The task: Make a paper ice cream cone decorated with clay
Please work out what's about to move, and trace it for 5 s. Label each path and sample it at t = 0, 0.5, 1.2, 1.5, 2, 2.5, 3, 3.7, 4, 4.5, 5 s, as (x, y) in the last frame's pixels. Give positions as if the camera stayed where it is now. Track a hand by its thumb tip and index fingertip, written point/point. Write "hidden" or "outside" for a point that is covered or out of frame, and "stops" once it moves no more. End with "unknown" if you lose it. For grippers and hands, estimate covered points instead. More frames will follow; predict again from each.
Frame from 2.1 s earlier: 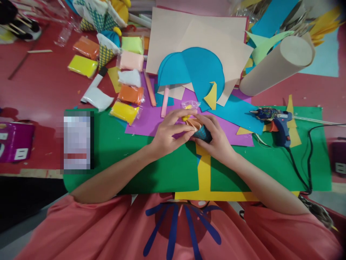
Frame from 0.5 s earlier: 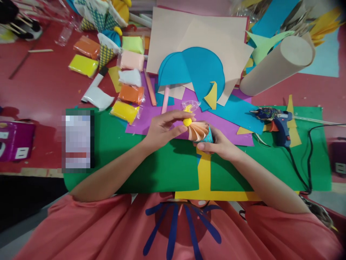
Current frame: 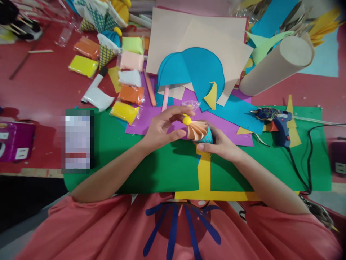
blue paper ice cream cone with peach swirl and yellow top: (200, 132) (197, 132) (192, 135) (190, 136) (189, 137) (188, 137) (187, 137) (206, 126) (205, 118) (195, 120) (193, 124)
left hand: (187, 134)/(193, 114) (187, 122)/(188, 119) (185, 121)/(187, 112) (182, 120)/(188, 110) (179, 119)/(188, 110) (181, 117)/(186, 109) (181, 113)/(186, 117) (191, 120)/(193, 120) (193, 124)/(195, 113) (195, 127)/(188, 115) (189, 124)/(189, 114)
right hand: (193, 146)/(188, 126) (189, 144)/(190, 122) (193, 140)/(186, 130) (192, 141)/(183, 131) (191, 143)/(184, 131) (191, 144)/(185, 130) (188, 146)/(185, 130) (198, 134)/(200, 120) (199, 123)/(199, 120) (198, 126)/(198, 115) (197, 130)/(198, 117)

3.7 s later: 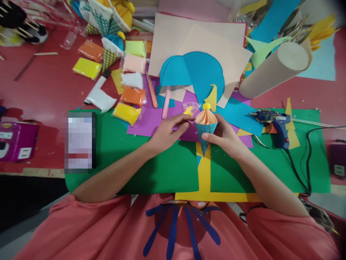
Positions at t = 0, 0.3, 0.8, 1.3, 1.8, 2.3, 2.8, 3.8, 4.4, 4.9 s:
blue paper ice cream cone with peach swirl and yellow top: (206, 128) (205, 120) (196, 122) (194, 126) (193, 126) (197, 111) stops
plastic packet of white clay: (132, 80) (132, 80) (132, 80) (132, 80) (132, 80) (137, 81) (181, 118) (190, 129) (194, 133) (192, 130)
left hand: (192, 122)/(193, 122) (194, 125)/(196, 115) (196, 129)/(189, 117) (190, 126)/(190, 115) (173, 101)/(174, 104) (154, 88)/(137, 77) (189, 130)/(182, 106) (200, 132)/(189, 127) (196, 128)/(188, 133) (195, 122)/(177, 136)
right hand: (198, 135)/(201, 122) (199, 125)/(200, 121) (198, 128)/(199, 117) (197, 131)/(199, 119) (201, 129)/(198, 118) (193, 145)/(183, 142) (201, 129)/(193, 125) (200, 130)/(207, 135) (196, 139)/(202, 142) (201, 131)/(206, 138)

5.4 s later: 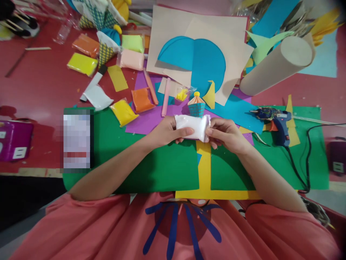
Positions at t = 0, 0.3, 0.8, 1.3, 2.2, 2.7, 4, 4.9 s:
plastic packet of white clay: (192, 128) (197, 127) (193, 130) (191, 129) (192, 128) (194, 130) (192, 124) (193, 137)
left hand: (199, 133)/(185, 134) (198, 125)/(188, 124) (199, 143)/(185, 146) (194, 141)/(186, 148) (196, 141)/(192, 141) (194, 137)/(198, 119) (193, 137)/(188, 141) (202, 158)/(202, 121)
right hand: (205, 132)/(208, 135) (207, 133)/(208, 138) (194, 140)/(195, 148) (193, 142)/(196, 154) (202, 139)/(204, 146) (199, 133)/(201, 133) (194, 137)/(197, 143) (200, 136)/(202, 141)

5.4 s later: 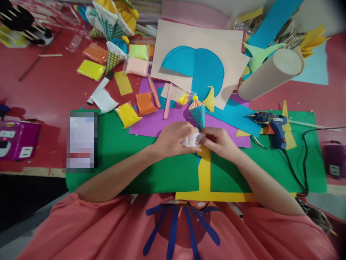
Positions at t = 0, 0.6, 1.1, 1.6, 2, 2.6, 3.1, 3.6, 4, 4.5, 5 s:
plastic packet of white clay: (192, 140) (189, 138) (189, 136) (189, 141) (192, 145) (191, 132) (191, 130) (191, 133) stops
left hand: (202, 153)/(197, 134) (201, 140)/(189, 141) (204, 145)/(192, 138) (201, 153)/(190, 152) (205, 147)/(198, 141) (197, 129)/(197, 133) (198, 133)/(200, 128) (197, 138)/(197, 121) (198, 140)/(200, 124) (197, 138)/(197, 120) (196, 139)/(197, 125)
right hand: (202, 139)/(206, 144) (198, 137)/(197, 137) (198, 136)/(199, 140) (193, 158)/(187, 133) (192, 153)/(190, 141) (202, 135)/(201, 129) (204, 130)/(203, 136) (195, 138)/(199, 133) (196, 138)/(196, 132) (202, 134)/(200, 133) (196, 137)/(196, 132)

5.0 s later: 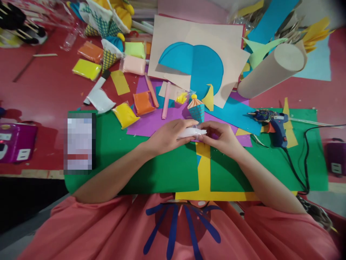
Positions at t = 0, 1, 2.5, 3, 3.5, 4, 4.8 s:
small piece of white clay: hidden (207, 133) (206, 135) (214, 132) (220, 119) (207, 132) (210, 135)
left hand: (195, 139)/(196, 124) (196, 139)/(196, 125) (198, 142)/(198, 119) (197, 141)/(197, 117) (195, 137)/(194, 115) (195, 143)/(198, 120) (198, 144)/(199, 124)
right hand: (195, 137)/(195, 131) (195, 135)/(194, 130) (194, 138)/(192, 133) (202, 132)/(199, 132) (220, 111)/(214, 111) (201, 130)/(193, 126) (202, 137)/(205, 133)

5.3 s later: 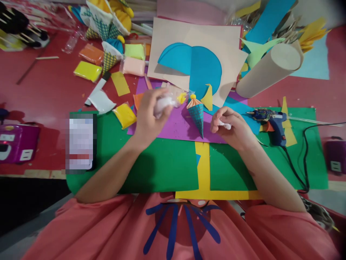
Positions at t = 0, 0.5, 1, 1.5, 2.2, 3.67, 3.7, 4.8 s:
plastic packet of white clay: (165, 105) (133, 84) (137, 84) stops
small piece of white clay: (224, 124) (212, 123) (201, 122) (187, 126) (195, 134) (200, 122) (203, 120) (197, 130)
left hand: (173, 106)/(169, 93) (134, 91)/(129, 71) (169, 105)/(169, 85) (193, 130)/(196, 122) (204, 136)/(203, 137) (194, 124)/(192, 128) (193, 121)/(193, 125) (197, 132)/(195, 128)
right hand: (218, 120)/(218, 118) (223, 107)/(225, 132) (206, 118)/(197, 114) (201, 127)/(194, 116) (194, 140)/(187, 128) (209, 119)/(208, 118) (211, 118)/(211, 115) (197, 133)/(196, 130)

